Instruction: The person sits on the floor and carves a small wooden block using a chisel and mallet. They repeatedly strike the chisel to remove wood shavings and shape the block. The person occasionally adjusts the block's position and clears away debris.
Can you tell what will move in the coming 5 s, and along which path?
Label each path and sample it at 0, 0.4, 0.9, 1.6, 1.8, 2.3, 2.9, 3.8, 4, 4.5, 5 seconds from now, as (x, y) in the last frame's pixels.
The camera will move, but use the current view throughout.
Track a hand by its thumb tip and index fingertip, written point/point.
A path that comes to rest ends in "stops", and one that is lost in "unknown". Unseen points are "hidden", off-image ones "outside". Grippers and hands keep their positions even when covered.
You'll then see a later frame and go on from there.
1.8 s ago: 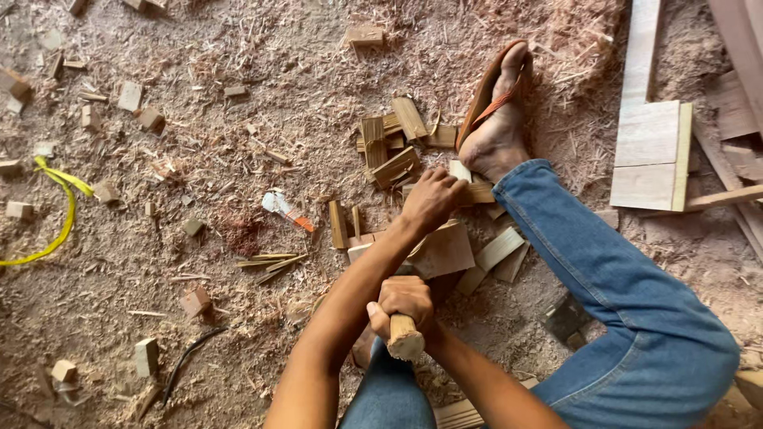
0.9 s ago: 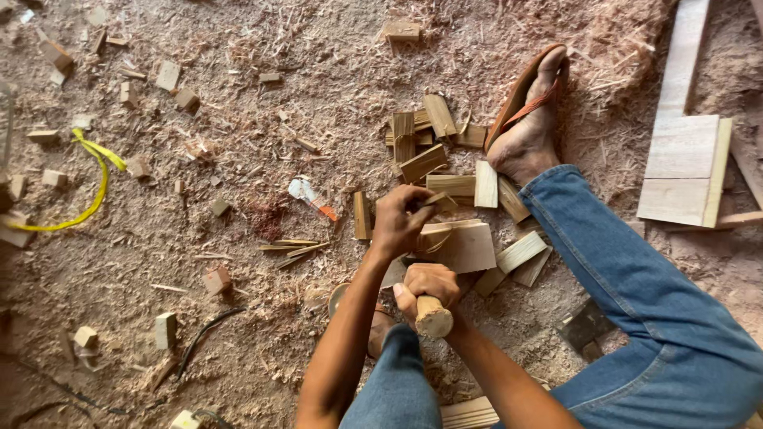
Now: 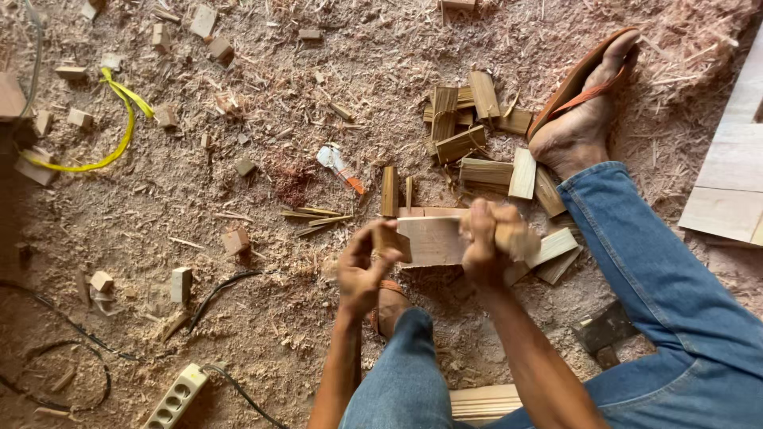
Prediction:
wooden-handled chisel: (498, 235) (543, 279) (524, 276) (532, 324) (493, 301) (513, 315) (488, 273) (534, 249) (533, 277) (521, 275) (479, 299)
small brown bamboo piece: (391, 242) (441, 247) (434, 252) hidden hidden hidden hidden (415, 241) (430, 245) (434, 250) hidden
left hand: (392, 252)/(383, 223) (440, 261)/(438, 227) (437, 265)/(440, 229) (437, 266)/(443, 243) (434, 271)/(437, 243) (440, 268)/(444, 241) (438, 257)/(447, 228) (424, 252)/(412, 220) (439, 255)/(436, 228) (432, 258)/(439, 230) (447, 266)/(447, 241)
right hand: (476, 203)/(478, 224) (532, 262)/(541, 274) (502, 256)/(512, 268) (482, 304)/(497, 313) (463, 299)/(482, 295) (477, 297)/(485, 310) (459, 289)/(472, 301) (516, 228)/(528, 244) (517, 258)/(529, 273) (499, 257)/(514, 273) (445, 281)/(455, 303)

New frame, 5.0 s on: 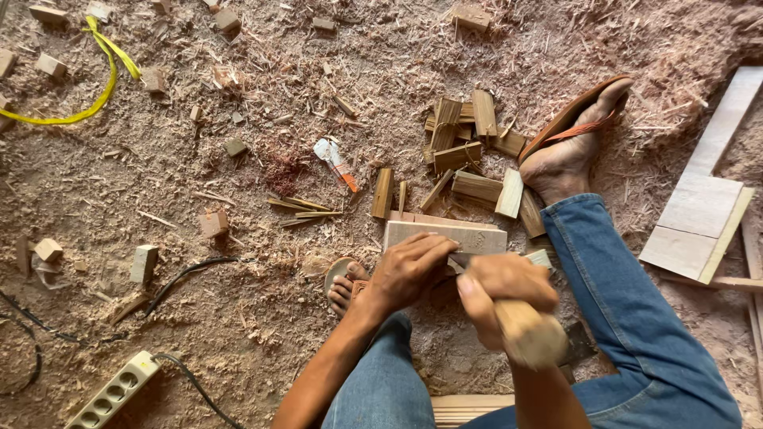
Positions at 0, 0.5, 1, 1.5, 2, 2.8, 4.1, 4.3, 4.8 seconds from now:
wooden-handled chisel: (503, 300) (526, 319) (525, 281) (546, 256) (536, 253) (544, 241) (559, 272) (551, 275) (543, 292)
small brown bamboo piece: hidden hidden hidden (457, 312) (450, 283) (440, 240) (447, 249) hidden hidden
left hand: (451, 269)/(456, 244) (460, 265)/(462, 243) (454, 254)/(467, 239) (438, 215)/(432, 189) (441, 337)/(436, 333) (425, 248)/(426, 232) (457, 264)/(460, 236) (455, 263)/(463, 237) (460, 256)/(465, 236)
right hand: (471, 279)/(479, 302) (502, 334)/(514, 339) (496, 267)/(504, 276) (529, 237)/(539, 251) (517, 229)/(527, 244) (530, 214)/(539, 230) (539, 251)/(549, 268) (521, 253)/(529, 269) (504, 270)/(515, 276)

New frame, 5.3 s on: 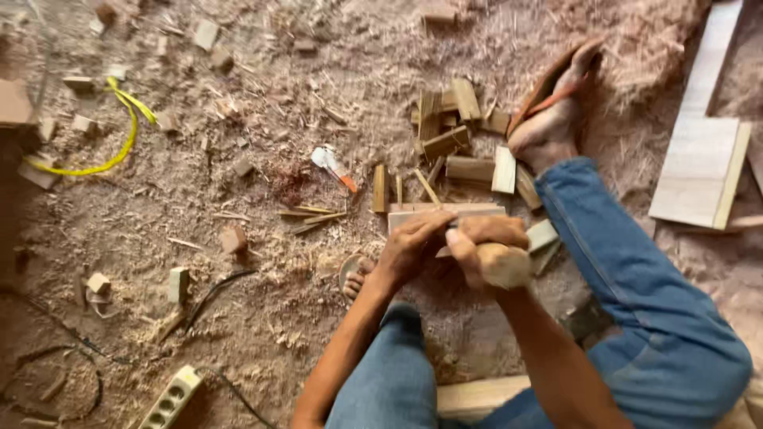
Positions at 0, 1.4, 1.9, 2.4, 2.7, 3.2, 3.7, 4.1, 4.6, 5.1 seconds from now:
wooden-handled chisel: (486, 251) (544, 225) (550, 232) (528, 231) (516, 230) (493, 228) (499, 235) (492, 211) (479, 219) (474, 232)
left hand: (446, 240)/(450, 216) (427, 233)/(425, 216) (443, 232)/(438, 203) (443, 236)/(443, 205) (444, 237)/(448, 212) (443, 235)/(444, 218) (446, 229)/(448, 212) (440, 228)/(442, 202) (438, 229)/(441, 202) (436, 236)/(440, 195)
right hand: (453, 238)/(464, 246) (536, 202)/(545, 219) (535, 214)/(546, 230) (503, 216)/(513, 230) (482, 217)/(493, 232) (459, 214)/(468, 227) (461, 214)/(469, 217) (469, 205)/(481, 212) (443, 209)/(454, 219) (452, 222)/(461, 230)

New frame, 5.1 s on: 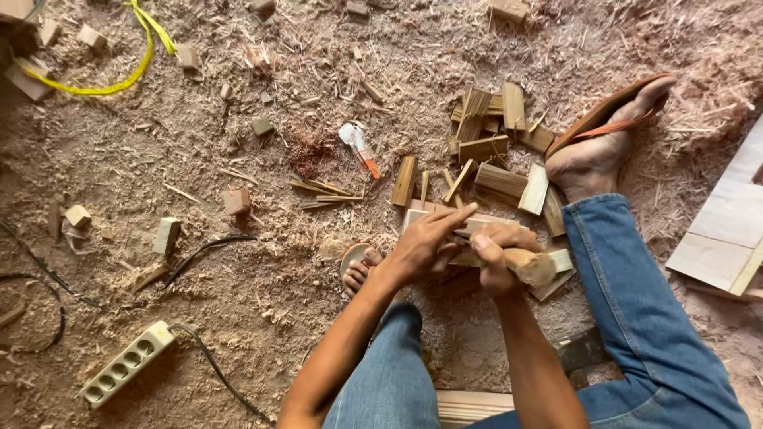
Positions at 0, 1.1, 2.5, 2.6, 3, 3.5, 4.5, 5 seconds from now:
wooden-handled chisel: (508, 255) (534, 265) (528, 231) (515, 257) (519, 234) (532, 275) (528, 240) (526, 233)
small brown bamboo piece: hidden (457, 228) (461, 232) (462, 242) (459, 236) (457, 229) (459, 245) (453, 241)
left hand: (460, 247)/(474, 207) (456, 246)/(455, 232) (465, 253)/(465, 243) (463, 254)/(464, 243) (459, 258)/(463, 245) (457, 262)/(458, 254) (467, 259)/(463, 252) (463, 264)/(457, 256)
right hand: (485, 240)/(493, 250) (522, 248)/(527, 263) (506, 217)/(509, 225) (503, 230)/(506, 239) (504, 209)/(508, 218) (508, 263)/(513, 273) (513, 211)/(507, 224) (521, 216)/(524, 226)

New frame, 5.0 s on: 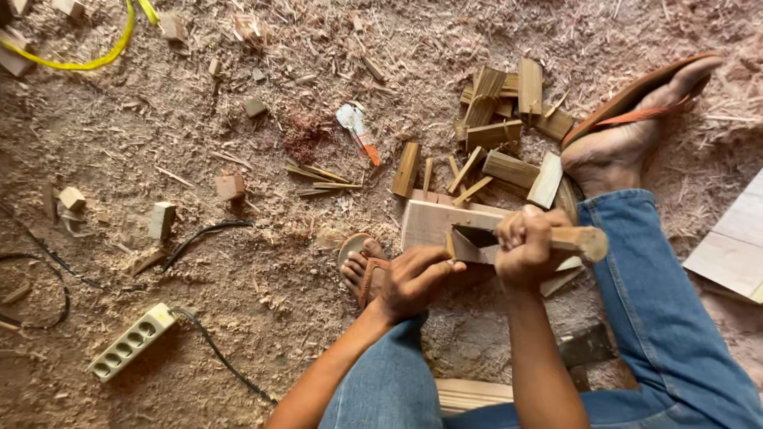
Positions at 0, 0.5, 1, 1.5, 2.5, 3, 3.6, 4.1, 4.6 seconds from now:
wooden-handled chisel: (534, 238) (492, 296) (524, 259) (507, 275) (519, 260) (512, 290) (515, 332) (486, 284) (497, 277)
left hand: (460, 272)/(453, 264) (454, 267)/(448, 264) (460, 270)/(454, 260) (453, 271)/(451, 258) (456, 271)/(452, 262) (456, 267)/(450, 262) (453, 268)/(444, 265) (455, 265)/(445, 261) (363, 211)/(372, 202)
right hand: (530, 219)/(533, 231) (483, 287)/(484, 299) (505, 237)/(511, 247) (491, 251)/(498, 264) (492, 249)/(506, 249) (493, 280)/(502, 287) (485, 295)/(493, 304) (470, 261)/(475, 275) (473, 253)/(479, 268)

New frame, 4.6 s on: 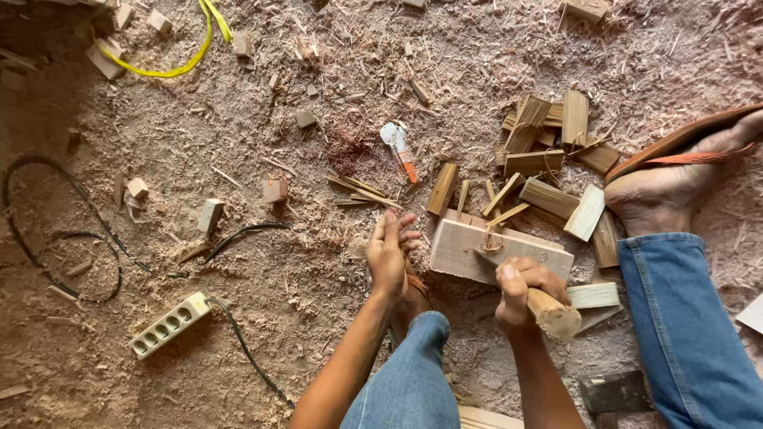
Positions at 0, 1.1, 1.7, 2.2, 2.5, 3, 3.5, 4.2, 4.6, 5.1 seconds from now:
wooden-handled chisel: (531, 296) (538, 285) (639, 318) (538, 355) (541, 340) (550, 334) (526, 347) (545, 347) (539, 352) (537, 282)
thin bamboo stick: (501, 194) (467, 217) (477, 254) (486, 258) (488, 255) (485, 270) (486, 270) (484, 267) stops
left hand: (400, 220)/(410, 213) (464, 205)/(453, 174) (473, 262)/(473, 249) (473, 284)/(478, 278) (469, 290)/(480, 282) (479, 288)/(485, 283) (481, 288)/(484, 283) (475, 292)/(484, 284) (475, 295)/(484, 287) (483, 288)/(481, 282)
right hand: (507, 269)/(512, 285) (522, 263)/(524, 277) (613, 279)/(622, 293) (501, 341)/(514, 354) (511, 335)/(524, 351) (530, 321)/(538, 322) (514, 298)/(515, 313) (526, 335)/(529, 348) (516, 311)/(519, 319) (522, 263)/(524, 277)

